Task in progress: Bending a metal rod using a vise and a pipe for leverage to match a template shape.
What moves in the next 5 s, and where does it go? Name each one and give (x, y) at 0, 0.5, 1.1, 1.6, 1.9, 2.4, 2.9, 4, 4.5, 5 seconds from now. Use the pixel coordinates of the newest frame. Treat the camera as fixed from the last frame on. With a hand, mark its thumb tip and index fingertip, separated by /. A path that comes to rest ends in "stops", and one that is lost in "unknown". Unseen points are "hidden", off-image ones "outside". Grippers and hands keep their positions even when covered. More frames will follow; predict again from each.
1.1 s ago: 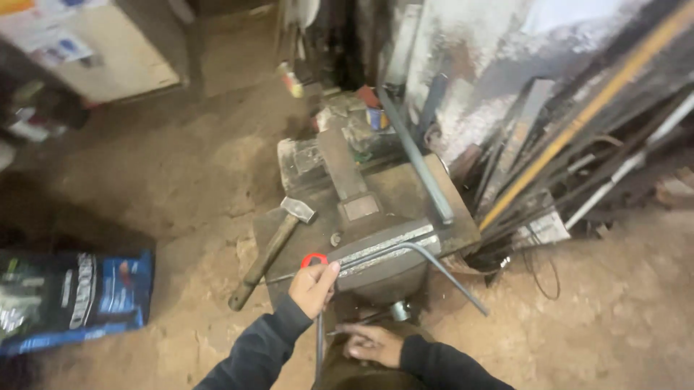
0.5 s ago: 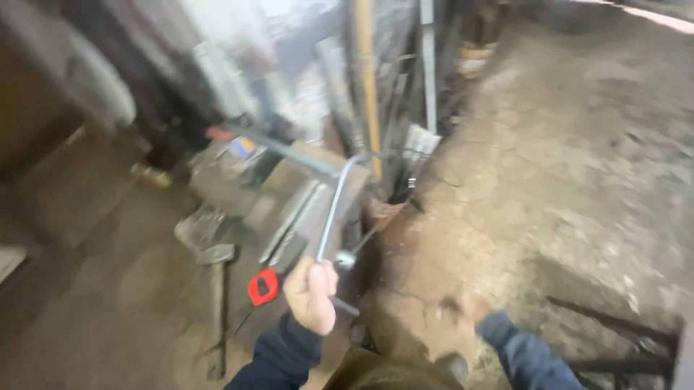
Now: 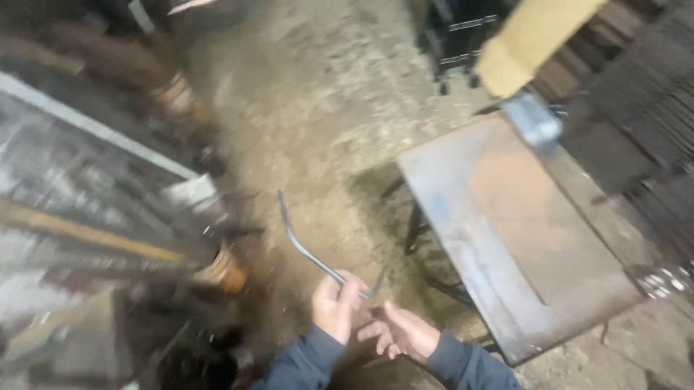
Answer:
U-shaped bent metal rod: (317, 261) (477, 259) (497, 196) (506, 191) (506, 188) (507, 187) (509, 184) (516, 163) (412, 141) (364, 258)
left hand: (355, 285)/(356, 285) (445, 222)/(445, 218) (488, 166)/(485, 162) (495, 164)/(484, 161) (496, 162)/(485, 161) (494, 161)/(484, 158) (498, 157)/(488, 159) (492, 138)/(491, 137) (393, 187)/(388, 197) (361, 268)/(362, 273)
right hand: (388, 303)/(362, 313) (530, 261)/(522, 260) (538, 206)/(534, 213) (539, 202)/(534, 212) (539, 198)/(534, 208) (542, 196)/(536, 207) (541, 197)/(536, 207) (563, 169)/(561, 176) (419, 139)/(418, 135) (374, 258)/(361, 254)

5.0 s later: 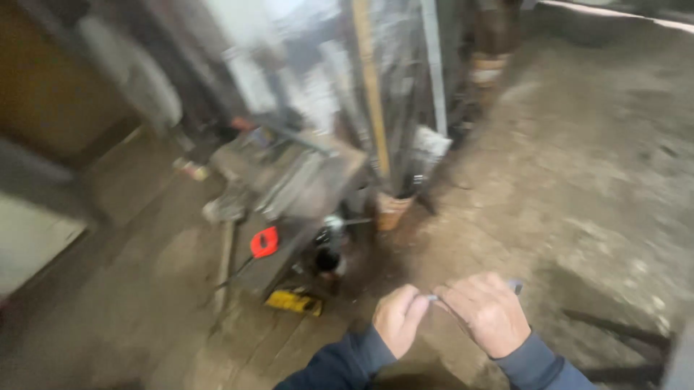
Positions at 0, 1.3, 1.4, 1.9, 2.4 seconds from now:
U-shaped bent metal rod: (435, 298) (389, 228) (385, 232) (392, 220) (392, 208)
steel vise handle: (354, 222) (462, 230) (451, 241) (411, 289) (418, 278)
left hand: (423, 300)/(420, 303) (363, 256)/(369, 270) (362, 256)/(368, 272) (370, 243)/(375, 254) (373, 233)/(380, 243)
right hand: (438, 306)/(436, 290) (496, 186)/(502, 167) (477, 204)/(476, 205) (378, 357)/(369, 333) (380, 337)/(387, 326)

